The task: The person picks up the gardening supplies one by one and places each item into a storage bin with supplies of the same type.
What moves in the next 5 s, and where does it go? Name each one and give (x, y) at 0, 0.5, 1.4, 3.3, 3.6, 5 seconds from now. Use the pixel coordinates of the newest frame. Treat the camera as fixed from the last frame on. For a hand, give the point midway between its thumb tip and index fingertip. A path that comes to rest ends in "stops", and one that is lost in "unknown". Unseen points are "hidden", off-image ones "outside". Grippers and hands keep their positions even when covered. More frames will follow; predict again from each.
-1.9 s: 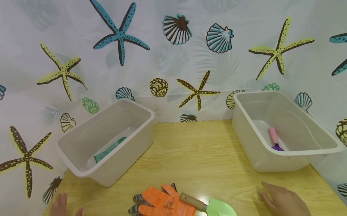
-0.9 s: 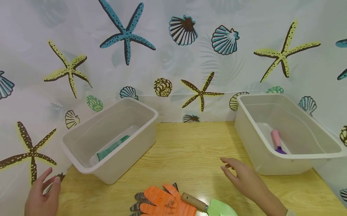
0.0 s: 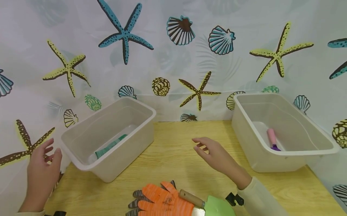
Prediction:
white plastic bin containing a green glove: (108, 137) (108, 137) (111, 136) (116, 136) (118, 137) (125, 145)
left hand: (63, 142) (68, 129) (77, 127) (81, 124) (84, 124) (97, 123)
right hand: (193, 143) (180, 127) (156, 122) (159, 125) (161, 128) unknown

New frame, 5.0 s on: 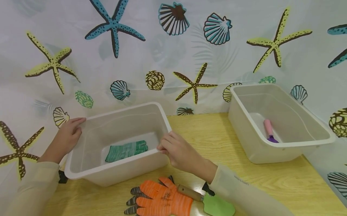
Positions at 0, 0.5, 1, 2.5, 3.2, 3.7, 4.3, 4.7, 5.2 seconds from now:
white plastic bin containing a green glove: (120, 143) (121, 147) (120, 150) (120, 153) stops
left hand: (88, 122) (92, 123) (94, 124) (96, 125) (84, 124) (102, 140) (151, 154) (179, 161) (217, 159)

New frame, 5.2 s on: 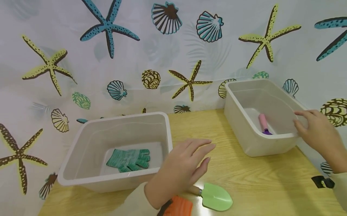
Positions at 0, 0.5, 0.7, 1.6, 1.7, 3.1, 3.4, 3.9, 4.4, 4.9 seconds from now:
white plastic bin containing a purple shovel: (270, 116) (270, 116) (270, 116) (270, 116) (269, 116) (256, 118) (253, 119) (247, 121) (244, 123) (242, 126)
left hand: (210, 151) (239, 147) (246, 142) (256, 133) (257, 133) (259, 142) (258, 144) (258, 148) (257, 152) (260, 158)
right hand: (289, 117) (304, 117) (304, 117) (306, 120) (306, 118) (294, 116) (290, 114) (283, 114) (281, 114) (278, 115)

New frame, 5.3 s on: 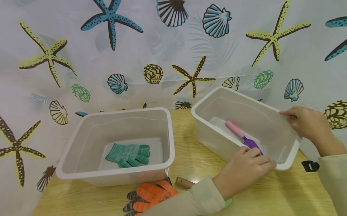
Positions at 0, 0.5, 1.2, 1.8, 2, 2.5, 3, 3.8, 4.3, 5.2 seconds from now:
white plastic bin containing a purple shovel: (245, 127) (244, 131) (245, 136) (249, 142) (250, 142) (250, 143) (248, 143) (241, 141) (231, 137) (227, 137)
left hand: (268, 163) (272, 169) (281, 174) (296, 181) (294, 180) (249, 161) (245, 163) (243, 160) (237, 157) (233, 155)
right hand: (280, 115) (275, 114) (269, 114) (265, 113) (264, 113) (262, 110) (262, 111) (252, 107) (240, 103) (234, 102)

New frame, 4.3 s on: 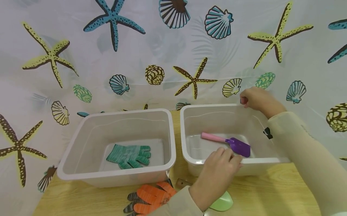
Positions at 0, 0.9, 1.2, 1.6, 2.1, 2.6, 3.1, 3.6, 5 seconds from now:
left hand: (239, 159) (234, 157) (234, 157) (233, 157) (233, 157) (234, 158) (233, 158) (233, 157) (131, 141)
right hand: (242, 105) (235, 104) stops

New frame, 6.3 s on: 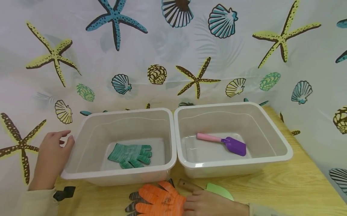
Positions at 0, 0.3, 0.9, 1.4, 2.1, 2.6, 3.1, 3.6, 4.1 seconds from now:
right hand: outside outside outside outside (177, 213) (177, 207) (178, 202) (180, 197) (187, 194)

